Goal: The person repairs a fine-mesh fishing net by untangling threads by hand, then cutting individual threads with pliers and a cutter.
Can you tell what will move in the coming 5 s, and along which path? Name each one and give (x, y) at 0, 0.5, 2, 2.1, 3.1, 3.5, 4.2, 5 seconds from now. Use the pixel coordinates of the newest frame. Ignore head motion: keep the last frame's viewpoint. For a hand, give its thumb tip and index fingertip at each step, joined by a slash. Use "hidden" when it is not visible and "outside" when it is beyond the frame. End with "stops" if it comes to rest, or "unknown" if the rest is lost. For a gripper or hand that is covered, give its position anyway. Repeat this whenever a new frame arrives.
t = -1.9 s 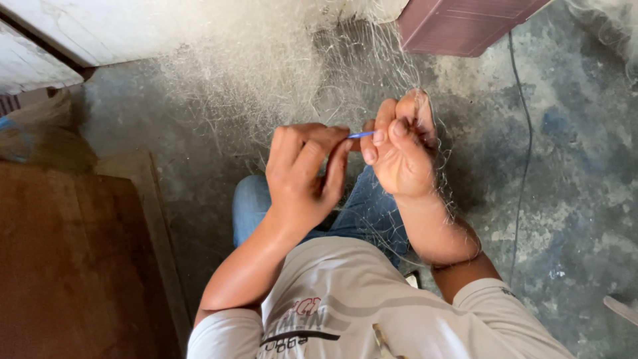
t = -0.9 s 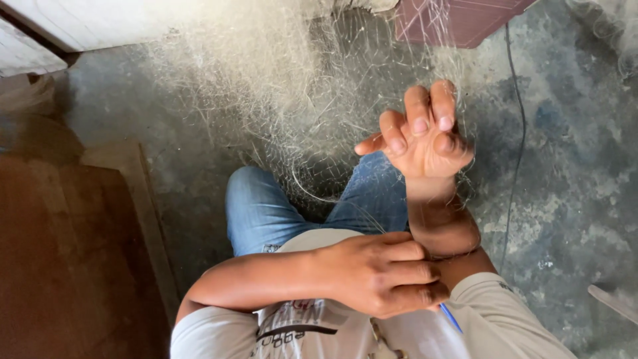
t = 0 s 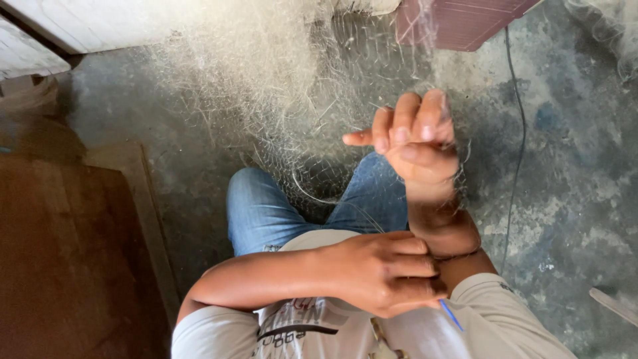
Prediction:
blue netting needle: (437, 297) (356, 142) (387, 137) (384, 149) (349, 291) (354, 340) (375, 141) (396, 161)
left hand: (442, 302)/(441, 288) (345, 153)/(355, 142) (384, 142)/(387, 127) (380, 155)/(387, 141) (310, 351)/(330, 333) (365, 307)/(364, 305) (351, 146)/(372, 134) (392, 175)/(399, 150)
right hand: (400, 151)/(423, 138) (417, 112)/(426, 107) (387, 124)/(400, 119) (385, 121)/(398, 117) (418, 155)/(447, 141) (412, 171)/(415, 143) (421, 149)/(416, 141) (417, 148)/(398, 149)

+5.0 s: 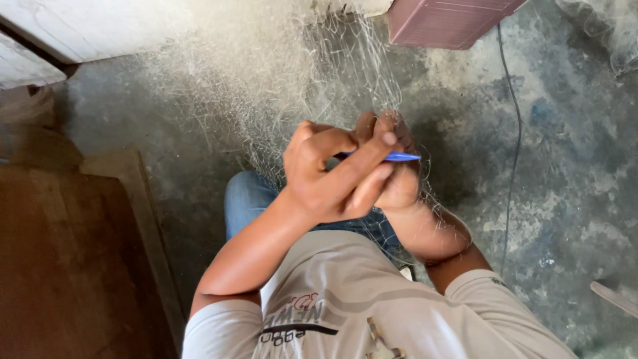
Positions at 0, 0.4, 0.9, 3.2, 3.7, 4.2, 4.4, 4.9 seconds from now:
fine-mesh fishing net: (289, 75) (297, 77) (307, 78) (294, 85) (275, 74) (267, 64) (271, 48) (289, 46)
blue netting needle: (384, 157) (401, 214) (404, 250) (458, 280) stops
metal nail clipper: hidden hidden hidden hidden (330, 215) (327, 199) (329, 191) (352, 191)
left hand: (379, 170)/(386, 145) (408, 243)/(423, 244) (410, 284)/(419, 283) outside (317, 224)/(347, 212) (313, 197)/(344, 197) (316, 188)/(347, 192) (341, 188)/(370, 191)
right hand: (405, 144)/(387, 146) (403, 144)/(397, 144) (402, 138)/(409, 128) (418, 170)/(408, 136) (378, 191)/(382, 153) (357, 193)/(364, 160) (359, 186)/(366, 155) (380, 174)/(393, 146)

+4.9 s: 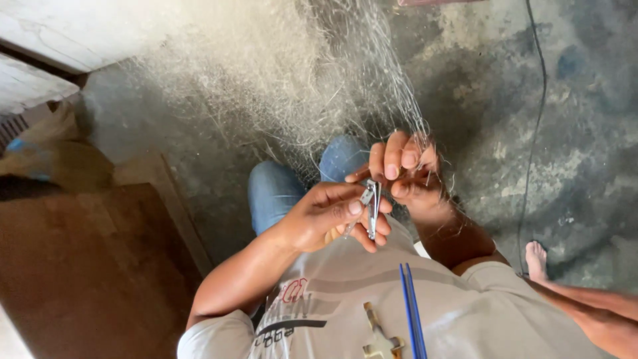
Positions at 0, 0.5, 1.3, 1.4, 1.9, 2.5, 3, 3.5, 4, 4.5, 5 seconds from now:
fine-mesh fishing net: (299, 75) (336, 81) (343, 76) (342, 76) (343, 78) (350, 83) (339, 88) (324, 88) (317, 92) (319, 79) (341, 79)
metal nail clipper: (372, 207) (413, 182) (414, 179) (412, 179) (408, 182) (348, 147) (309, 172) (300, 173) (287, 164) (378, 147) (393, 134)
left hand: (361, 208)/(389, 205) (400, 181)/(426, 170) (405, 175)/(429, 169) (404, 175)/(428, 169) (406, 180)/(423, 177) (377, 144)/(375, 135) (335, 171)/(333, 168) (325, 174)/(320, 171) (314, 161)/(307, 164) (413, 142)/(409, 122) (437, 124)/(430, 126)
right hand: (398, 192)/(409, 166) (424, 164)/(441, 135) (425, 162)/(439, 130) (424, 162)/(437, 131) (424, 165)/(434, 135) (548, 101)/(489, 124) (544, 86)/(440, 92) (439, 123)/(423, 134) (496, 112)/(472, 123) (518, 115)/(502, 127) (521, 105)/(497, 113)

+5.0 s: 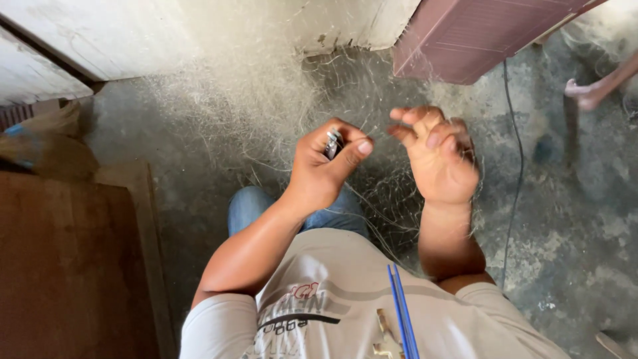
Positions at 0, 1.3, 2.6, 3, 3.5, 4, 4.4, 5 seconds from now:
fine-mesh fishing net: (294, 90) (288, 99) (300, 102) (304, 102) (296, 106) (302, 105) (309, 107) (307, 106)
metal nail clipper: (333, 146) (311, 153) (318, 155) (305, 159) (298, 162) (304, 161) (287, 168) (311, 194)
left hand: (373, 142)/(367, 143) (319, 150)/(324, 149) (339, 157)/(339, 146) (331, 157)/(341, 152) (323, 159)/(331, 157) (324, 158)/(333, 150) (301, 160)/(304, 155) (342, 187)/(339, 186)
right hand: (451, 140)/(433, 148) (449, 130)/(436, 144) (442, 138)/(428, 152) (430, 140)/(375, 126) (401, 137)/(390, 147) (454, 126)/(396, 156) (470, 137)/(389, 154) (489, 118)/(403, 125)

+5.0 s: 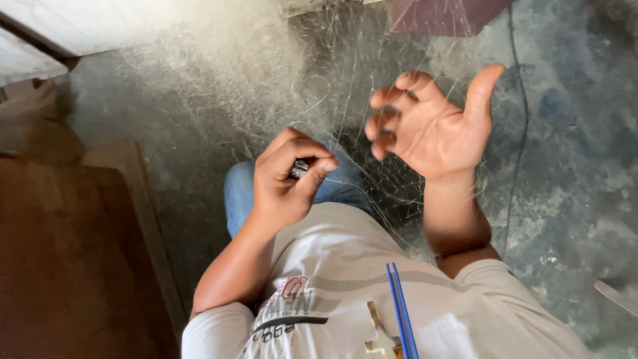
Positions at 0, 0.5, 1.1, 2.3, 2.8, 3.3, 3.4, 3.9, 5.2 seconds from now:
fine-mesh fishing net: (289, 70) (280, 68) (280, 58) (261, 57) (252, 60) (258, 54) (261, 53) (268, 52) (281, 51)
metal nail clipper: (300, 169) (294, 130) (288, 124) (303, 111) (325, 113) (324, 64) (324, 77) (310, 116) (305, 135)
left hand: (334, 159)/(331, 159) (322, 127)/(320, 127) (317, 112)/(317, 115) (341, 104)/(342, 103) (365, 110)/(365, 114) (361, 59)/(370, 38) (357, 77)/(363, 71) (324, 112)/(331, 106) (314, 131)/(321, 126)
right hand: (497, 71)/(398, 85) (504, 75)/(389, 116) (518, 74)/(417, 118) (516, 69)/(426, 121) (537, 78)/(443, 140) (545, 85)/(445, 139) (546, 83)/(450, 134) (508, 77)/(436, 123) (491, 84)/(423, 122)

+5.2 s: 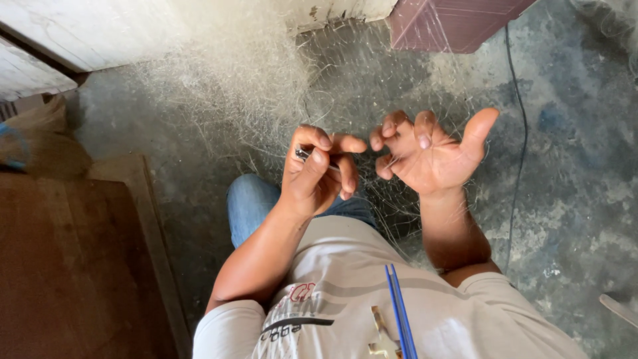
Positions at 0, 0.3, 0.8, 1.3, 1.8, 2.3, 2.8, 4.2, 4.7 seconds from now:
fine-mesh fishing net: (289, 80) (295, 77) (294, 73) (294, 75) (287, 80) (287, 82) (288, 83) (281, 84) (275, 86)
metal nail clipper: (311, 159) (308, 154) (302, 150) (294, 147) (297, 153) (316, 172) (329, 171) (291, 164) (284, 168)
left hand: (320, 155)/(327, 150) (313, 147)/(316, 142) (306, 141)/(310, 135) (299, 136)/(304, 125) (310, 147)/(309, 144) (344, 163)/(348, 150) (363, 168)/(365, 167) (301, 153)/(312, 161) (294, 155)/(305, 159)
right hand: (490, 111)/(426, 147) (492, 122)/(416, 157) (499, 116)/(409, 160) (498, 110)/(396, 144) (535, 110)/(447, 155) (514, 125)/(421, 175) (498, 129)/(407, 180) (512, 112)/(430, 159) (374, 138)/(358, 127)

